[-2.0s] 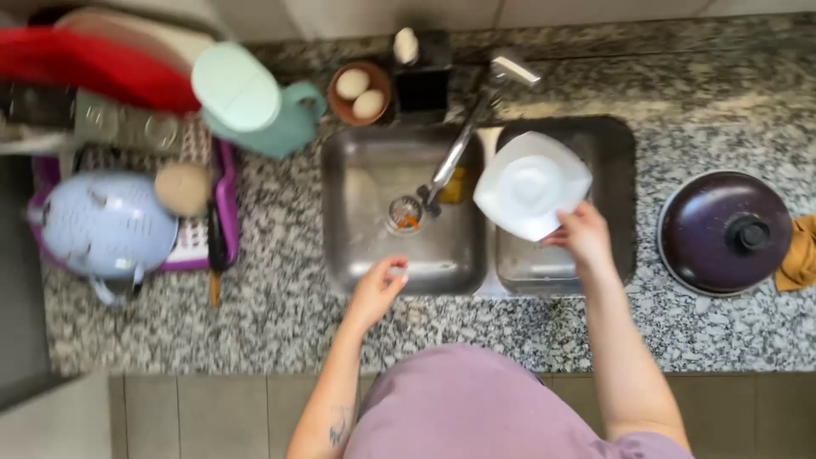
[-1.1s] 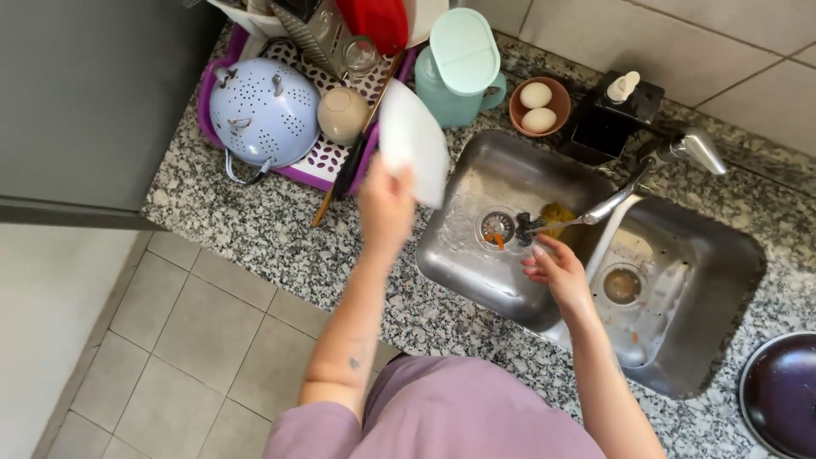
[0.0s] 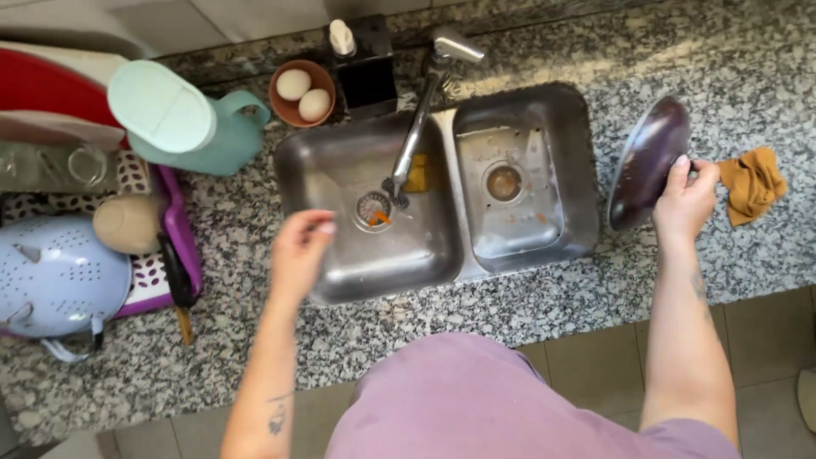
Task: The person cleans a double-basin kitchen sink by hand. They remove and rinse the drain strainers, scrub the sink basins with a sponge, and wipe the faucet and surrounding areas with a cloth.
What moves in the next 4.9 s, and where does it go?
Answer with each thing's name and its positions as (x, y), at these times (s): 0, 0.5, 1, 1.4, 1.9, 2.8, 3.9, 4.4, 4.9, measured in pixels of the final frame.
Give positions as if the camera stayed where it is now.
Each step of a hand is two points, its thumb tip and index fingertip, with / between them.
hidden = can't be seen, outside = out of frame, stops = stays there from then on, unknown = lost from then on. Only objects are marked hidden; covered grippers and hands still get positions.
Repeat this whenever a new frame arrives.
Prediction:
dark purple pot lid: (649, 163) (386, 229) (342, 220) (381, 217) (381, 214) (397, 204) (394, 187) (385, 222) (384, 240)
yellow sponge: (416, 173) (401, 174) (386, 175) (372, 176) (367, 164) hidden hidden hidden (380, 252)
left hand: (329, 228)/(331, 215) (362, 278)/(352, 258) (325, 261)/(290, 230) (368, 261)/(325, 204) (363, 261)/(325, 200) (330, 230)/(328, 229) (430, 270)/(434, 232) (350, 252)/(315, 221) (350, 264)/(311, 258)
right hand: (687, 161)/(690, 169) (432, 187)/(436, 176) (422, 205)/(420, 204) (371, 170)/(379, 161) (360, 169)/(371, 153) (455, 178)/(446, 177) (438, 150)/(433, 142) (427, 206)/(419, 205) (407, 244)/(396, 266)

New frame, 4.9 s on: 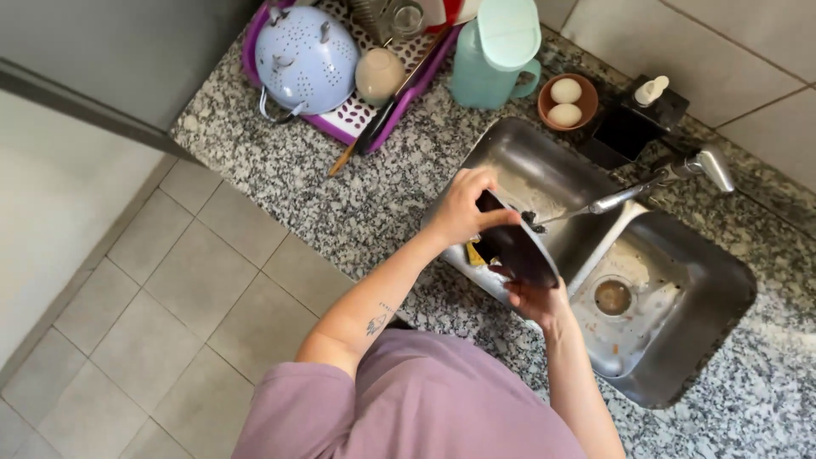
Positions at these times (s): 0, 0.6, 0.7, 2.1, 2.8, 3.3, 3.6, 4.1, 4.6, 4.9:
dark purple pot lid: (518, 240) (505, 203) (501, 196) (300, 29) stops
yellow sponge: (476, 254) (476, 254) (476, 254) (476, 254) (478, 250) (494, 294) (505, 284) (495, 278) stops
round metal drain strainer: hidden hidden hidden (501, 218) (501, 218) (510, 218) (505, 223) (529, 204) (476, 185) (502, 181)
orange food scraps: hidden hidden hidden (497, 225) (497, 225) (506, 228) (501, 234) (518, 217) (487, 207) (468, 200)
left hand: (518, 223)/(490, 196) (432, 149)/(439, 158) (366, 102)/(364, 87) (240, 2)/(251, 19) (456, 200)/(460, 192) (500, 225)/(505, 223) (502, 225)/(503, 219) (526, 206)/(533, 198) (485, 165)/(511, 160) (477, 171)/(487, 174)
right hand: (532, 258)/(506, 265) (549, 245)/(545, 239) (532, 233)/(536, 234) (318, 46)/(340, 64) (457, 259)/(471, 249) (487, 293)/(494, 294) (498, 275)/(505, 278) (542, 200)/(529, 198) (487, 180)/(482, 172) (528, 177)/(523, 173)

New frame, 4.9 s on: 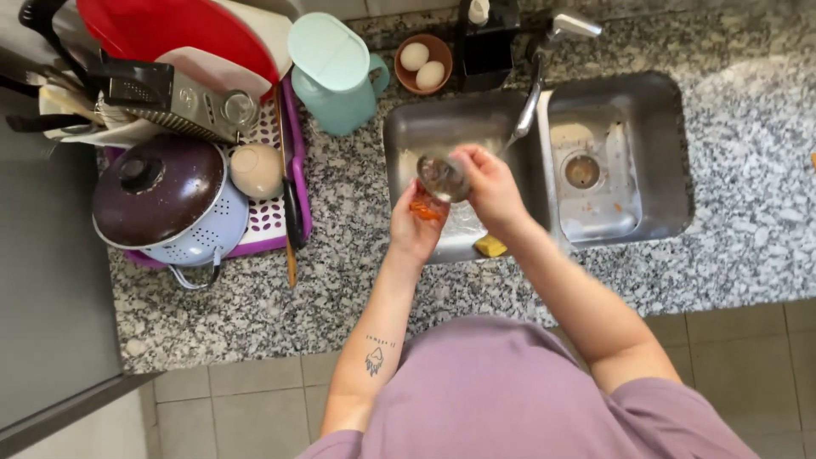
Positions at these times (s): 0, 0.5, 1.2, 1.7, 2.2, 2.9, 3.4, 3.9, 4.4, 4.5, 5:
round metal drain strainer: (442, 177) (446, 175) (455, 179) (462, 176) (454, 186) (464, 174) (458, 180) (465, 171) (458, 174) (464, 163) (489, 153)
orange food scraps: (426, 209) (428, 208) (429, 204) (434, 215) (434, 209) (437, 222) (446, 220) (441, 222) hidden hidden hidden
left hand: (412, 181)/(422, 177) (425, 177)/(435, 174) (454, 189)/(453, 181) (434, 189)/(445, 184) (459, 194)/(455, 189) (444, 198)/(452, 190) (462, 188)/(464, 191) (449, 194)/(456, 192) (441, 189)/(450, 207) (438, 190)/(446, 207) (411, 182)/(420, 196)
right hand: (460, 157)/(453, 156) (455, 159)/(449, 163) (468, 150)/(463, 159) (465, 156)/(458, 158) (460, 164)/(455, 162) (474, 150)/(470, 148) (469, 153)/(466, 152) (480, 148)/(475, 147) (470, 152)/(468, 149) (479, 148)/(478, 144) (501, 147)/(509, 145)

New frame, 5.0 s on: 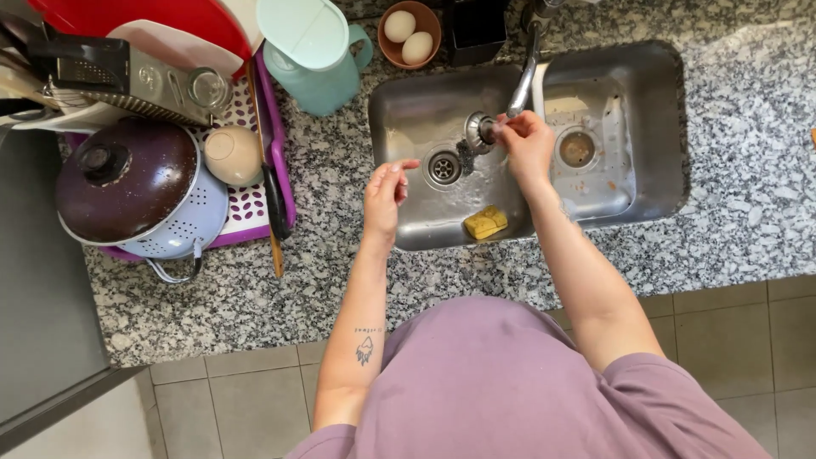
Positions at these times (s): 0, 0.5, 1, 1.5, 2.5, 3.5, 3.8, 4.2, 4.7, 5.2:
round metal drain strainer: (481, 131) (494, 136) (452, 155) (447, 165) stops
round metal drain strainer: (576, 149) (576, 149) (576, 149) (576, 149) (576, 149) (576, 149) (576, 149) (576, 149) (582, 142) (627, 127)
left hand: (399, 166)/(408, 181) (393, 191)/(396, 209) (386, 193)/(385, 213) (392, 183)/(393, 203) (458, 177)/(466, 205) (546, 170)/(555, 190) (551, 168)/(560, 189) (540, 176)/(546, 192) (554, 161)/(557, 183) (610, 139)/(595, 163)
right hand: (493, 125)/(502, 123) (518, 117)/(520, 111) (444, 140)/(451, 140) (454, 164)/(453, 156) (483, 195)/(481, 187) (562, 152)/(565, 148) (587, 128)/(586, 125) (588, 146)/(587, 143) (581, 146)/(582, 142) (664, 100)/(656, 100)

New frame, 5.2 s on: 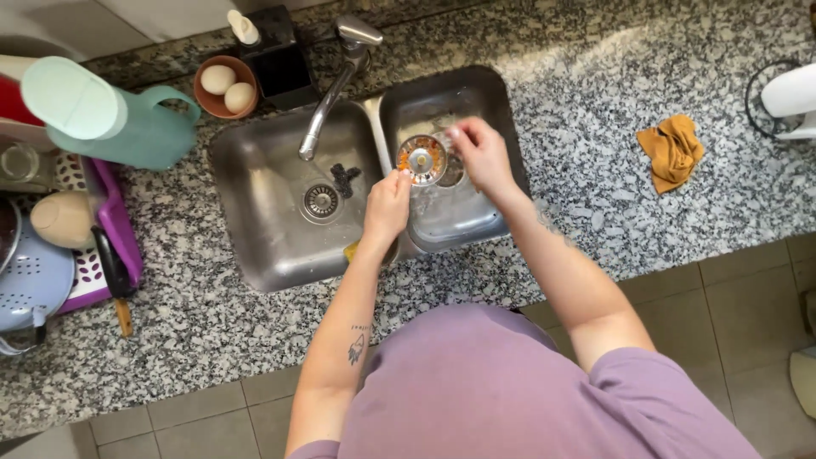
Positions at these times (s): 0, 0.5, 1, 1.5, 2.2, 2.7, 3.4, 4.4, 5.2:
round metal drain strainer: (422, 159) (414, 189) (373, 227) (359, 179) (448, 135) (429, 152) (424, 163) (462, 126) (462, 126)
orange food scraps: hidden (389, 227) (376, 227) (365, 228) (353, 240) (355, 242) (352, 246) (357, 229) (374, 223)
chrome faucet spout: (326, 110) (326, 110) (326, 110) (326, 112) (401, 101) stops
left hand: (405, 174)/(405, 195) (373, 193)/(391, 197) (372, 183)/(391, 166) (348, 207)/(361, 200) (337, 217)/(346, 212) (341, 218)/(352, 214) (338, 222)/(346, 218) (343, 208)/(353, 207) (365, 198)/(377, 198)
right hand: (451, 131)/(447, 131) (429, 171)/(423, 167) (384, 231)/(379, 224) (339, 160)/(349, 154) (446, 130)/(450, 123) (436, 143)/(441, 141) (428, 155)/(429, 154) (445, 168)/(445, 163) (453, 176)/(458, 175)

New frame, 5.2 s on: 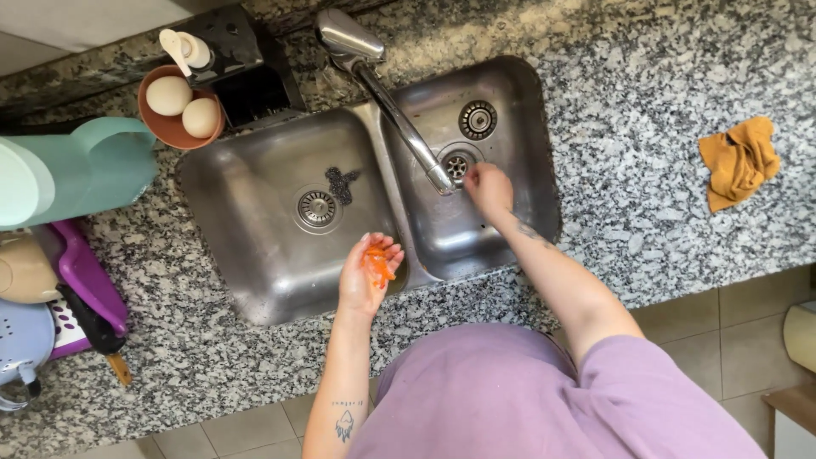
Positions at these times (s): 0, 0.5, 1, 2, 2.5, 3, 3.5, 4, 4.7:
orange food scraps: (377, 265) (437, 258) (396, 258) (397, 258) (396, 260) (425, 259) (404, 263) (393, 261) (395, 260)
left hand: (366, 236)/(380, 235) (438, 221)/(445, 219) (395, 224)/(400, 220) (396, 225)/(403, 222) (397, 227)/(403, 224) (429, 220)/(435, 218) (408, 228)/(410, 226) (395, 229)/(398, 227) (399, 227)/(401, 224)
right hand: (466, 181)/(471, 180) (444, 239)/(442, 235) (454, 166)/(458, 160) (454, 161)/(459, 160) (459, 164)/(462, 162) (441, 229)/(443, 223) (468, 195)/(469, 190) (464, 170)/(469, 164) (458, 160)/(462, 160)

